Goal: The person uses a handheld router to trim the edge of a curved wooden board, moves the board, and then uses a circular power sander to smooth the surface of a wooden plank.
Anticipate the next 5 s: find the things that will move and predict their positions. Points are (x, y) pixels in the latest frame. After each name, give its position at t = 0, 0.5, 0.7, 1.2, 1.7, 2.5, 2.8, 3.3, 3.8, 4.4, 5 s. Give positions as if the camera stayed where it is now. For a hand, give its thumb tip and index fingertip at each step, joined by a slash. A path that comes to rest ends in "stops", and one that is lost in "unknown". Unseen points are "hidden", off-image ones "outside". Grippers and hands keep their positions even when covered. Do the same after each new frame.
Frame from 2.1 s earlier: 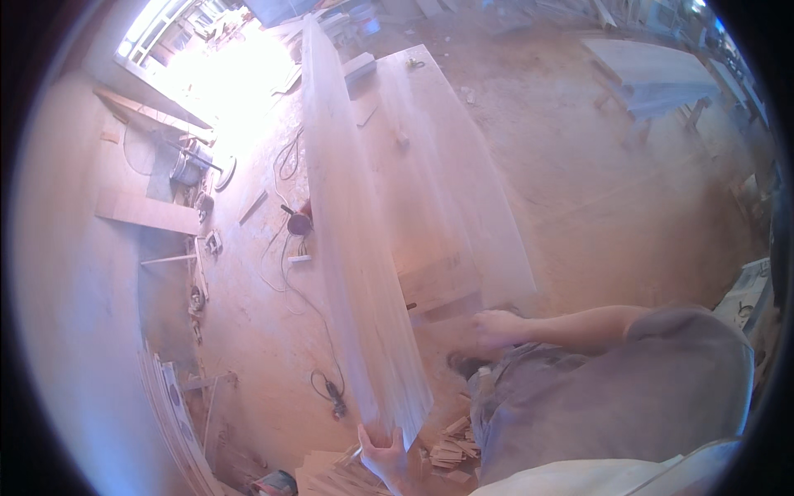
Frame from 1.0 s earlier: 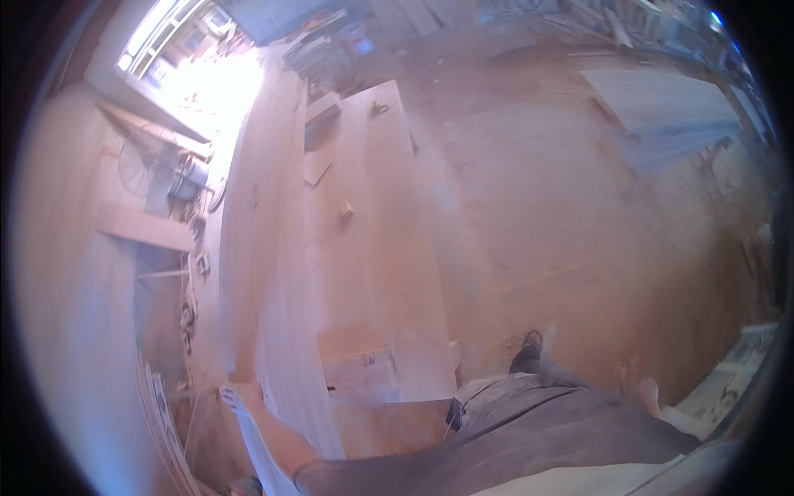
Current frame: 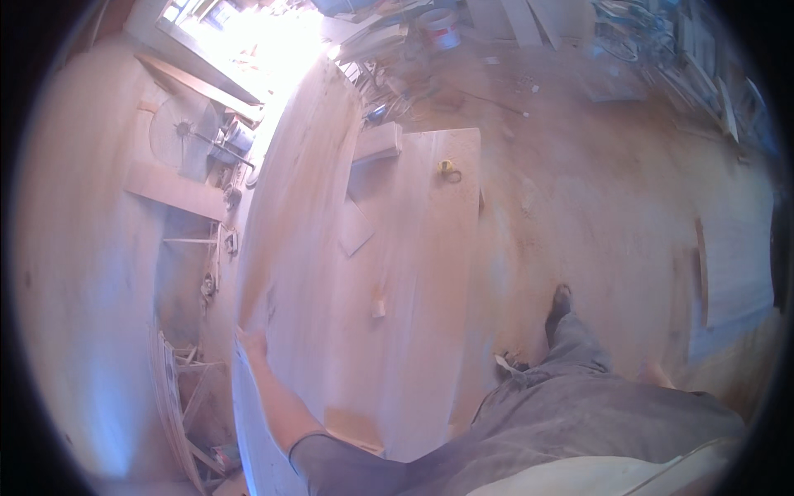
long glued wooden panel: (293, 260) (302, 224) (301, 209) (304, 164) (304, 137) (324, 109) (323, 109) (318, 102) (346, 141) (348, 180) (347, 194)
left hand: (246, 340)/(219, 334) (262, 262)/(233, 261) (261, 257)/(234, 258) (281, 173)/(256, 175) (301, 140)/(285, 143) (310, 137)/(297, 135) (310, 135)/(297, 134) (309, 137)/(286, 135) (359, 181)/(373, 197) (385, 198)/(402, 209) (386, 165)/(391, 184)
right hand: (621, 386)/(623, 377) (614, 161)/(609, 155) (582, 129)/(577, 123) (538, 125)/(535, 127) (382, 89)/(383, 94) (344, 86)/(340, 95) (344, 86)/(340, 93) (336, 73)/(337, 85) (372, 77)/(374, 85) (374, 109)/(381, 111) (392, 97)/(392, 100)

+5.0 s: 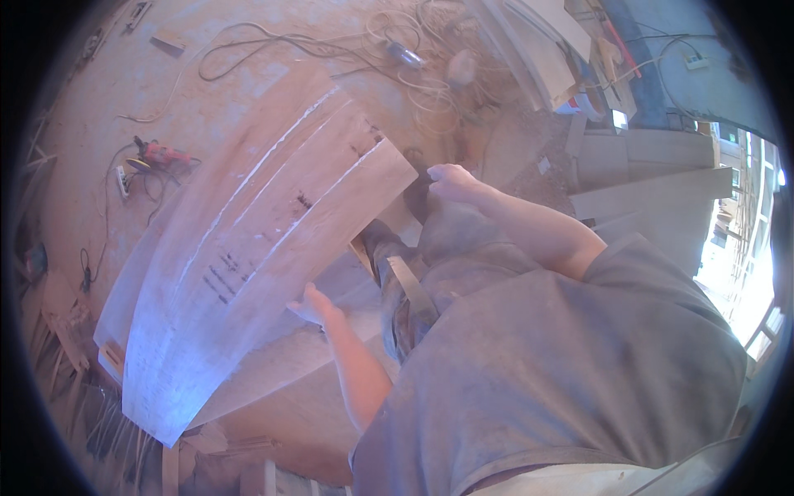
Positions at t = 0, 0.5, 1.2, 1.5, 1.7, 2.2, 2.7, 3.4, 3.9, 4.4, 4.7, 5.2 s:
long glued wooden panel: (238, 254) (242, 249) (240, 244) (250, 229) (257, 225) (256, 229) (256, 228) (258, 224) stops
left hand: (307, 281)/(293, 293) (392, 172)/(345, 171) (371, 146)/(331, 158) (371, 143)/(334, 129) (368, 143)/(339, 124) (362, 151)/(334, 130) (365, 145)/(333, 130) (366, 144)/(337, 126) unknown
right hand: (434, 186)/(431, 171) (490, 144)/(484, 141) (512, 97)/(500, 88) (470, 101)/(461, 98) (429, 127)/(424, 132) (363, 149)/(368, 154) (359, 153)/(360, 159) (362, 144)/(361, 157) (368, 141)/(369, 152) (363, 141)/(368, 145) (359, 136)/(364, 143) (380, 154)/(381, 157)

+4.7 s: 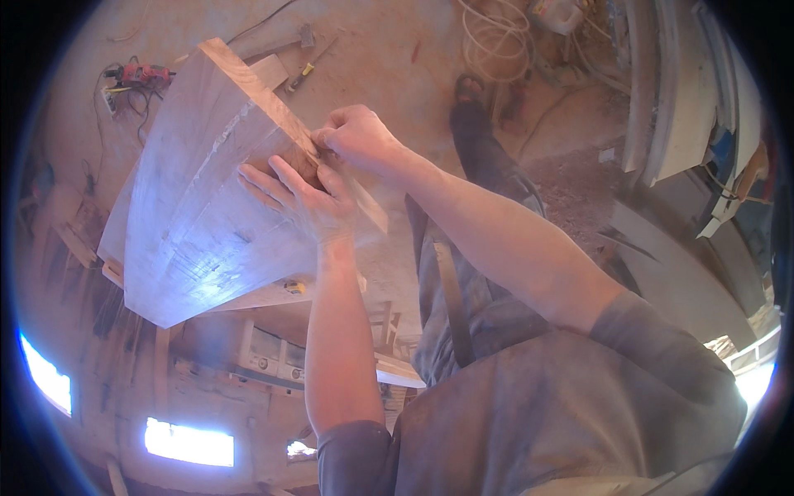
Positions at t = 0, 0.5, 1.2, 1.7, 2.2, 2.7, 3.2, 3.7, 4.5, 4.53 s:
long glued wooden panel: (211, 218) (198, 224) (186, 275) (198, 295) (170, 262) (180, 285) (182, 267) (257, 234) stops
left hand: (323, 167)/(271, 154) (326, 162)/(271, 151) (338, 167)/(293, 156) (381, 213)/(385, 216) (266, 80)/(285, 141) (257, 84)/(282, 149) (254, 102)/(283, 126) (86, 174)/(101, 179) (123, 218)/(130, 216) (117, 224)/(124, 218)
right hand: (323, 136)/(331, 147) (359, 154)/(363, 155) (225, 48)/(223, 25) (291, 42)/(293, 41) unknown

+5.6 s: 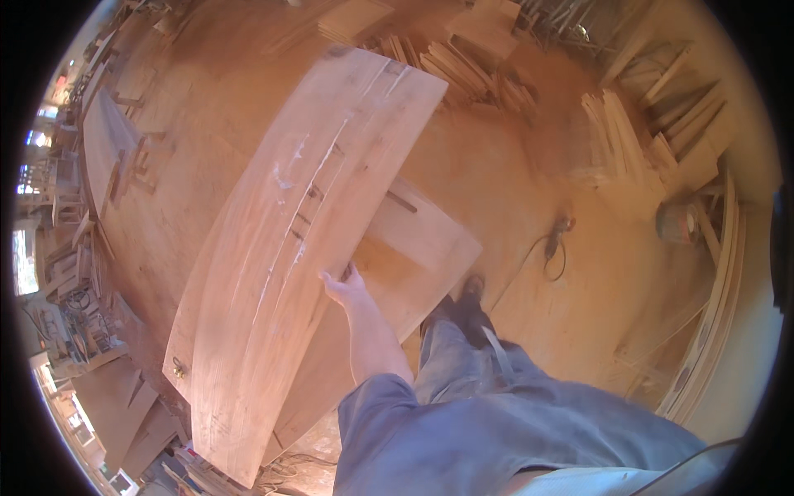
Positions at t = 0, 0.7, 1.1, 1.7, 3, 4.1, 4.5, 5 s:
long glued wooden panel: (285, 254) (344, 285) (302, 326) stops
red power sander with yellow-rimmed disc: (408, 401) (408, 401) (408, 401) (408, 401) (408, 401) (405, 456) (343, 484) (305, 421)
left hand: (315, 275)/(327, 264) (377, 325)/(385, 315) (398, 373)/(401, 372) (541, 383)/(538, 383) (418, 437)/(412, 437) outside outside (283, 488)/(277, 480)
right hand: (592, 380)/(591, 379) (547, 315)/(546, 315) (559, 225)/(558, 226) (485, 216)/(484, 217) (511, 391)/(513, 382) (433, 452)/(414, 447) outside/(341, 495) (322, 480)/(321, 468)

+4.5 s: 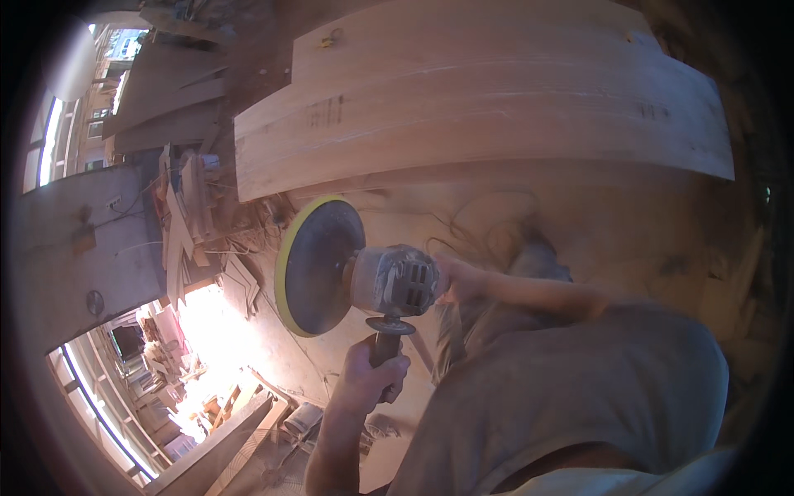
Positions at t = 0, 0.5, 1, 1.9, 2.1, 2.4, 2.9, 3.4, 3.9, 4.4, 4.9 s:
red power sander with yellow-rimmed disc: (378, 278) (378, 184) (376, 169) (303, 165) (282, 172) (288, 163) (296, 172) (413, 173) (397, 151) (285, 181) (339, 161)
left hand: (406, 360)/(400, 358) (327, 215)/(328, 202) (334, 184)/(334, 182) (270, 182)/(271, 183) (248, 188)/(249, 189) (258, 180)/(259, 182) (258, 179)/(259, 182) (368, 173)/(367, 174) (348, 159)/(349, 158) (252, 187)/(252, 189) (296, 167)/(297, 169)
right hand: (438, 298)/(418, 272) (401, 240)/(414, 226) (387, 229)/(401, 226) (308, 206)/(319, 205) (281, 207)/(293, 204) (301, 214)/(303, 214) (298, 212)/(306, 211) (419, 240)/(428, 240) (400, 226)/(410, 221) (286, 207)/(294, 207) (344, 217)/(351, 217)

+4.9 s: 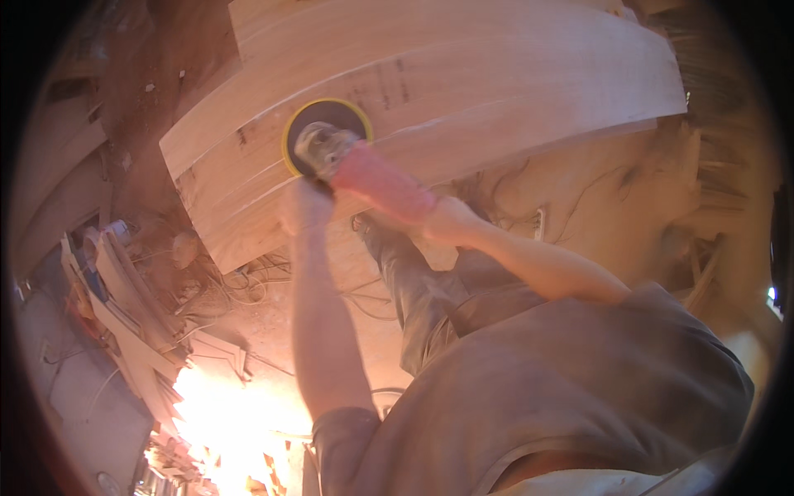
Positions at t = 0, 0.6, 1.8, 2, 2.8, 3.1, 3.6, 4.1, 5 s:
red power sander with yellow-rimmed disc: (347, 161) (532, 101) (223, 142) (198, 173) (508, 62) (544, 68) (357, 68) (211, 151) (242, 191)
left hand: (322, 187)/(317, 190) (496, 99)/(492, 99) (202, 179)/(204, 179) (185, 197)/(188, 200) (478, 62)/(472, 62) (516, 63)/(509, 63) (322, 99)/(318, 101) (193, 185)/(194, 189) (229, 226)/(231, 229)
right hand: (434, 233)/(434, 229) (541, 190)/(545, 192) (305, 198)/(308, 204) (283, 203)/(289, 204) (529, 169)/(531, 168) (559, 157)/(559, 157) (423, 156)/(431, 157) (319, 192)/(324, 190) (323, 229)/(330, 223)

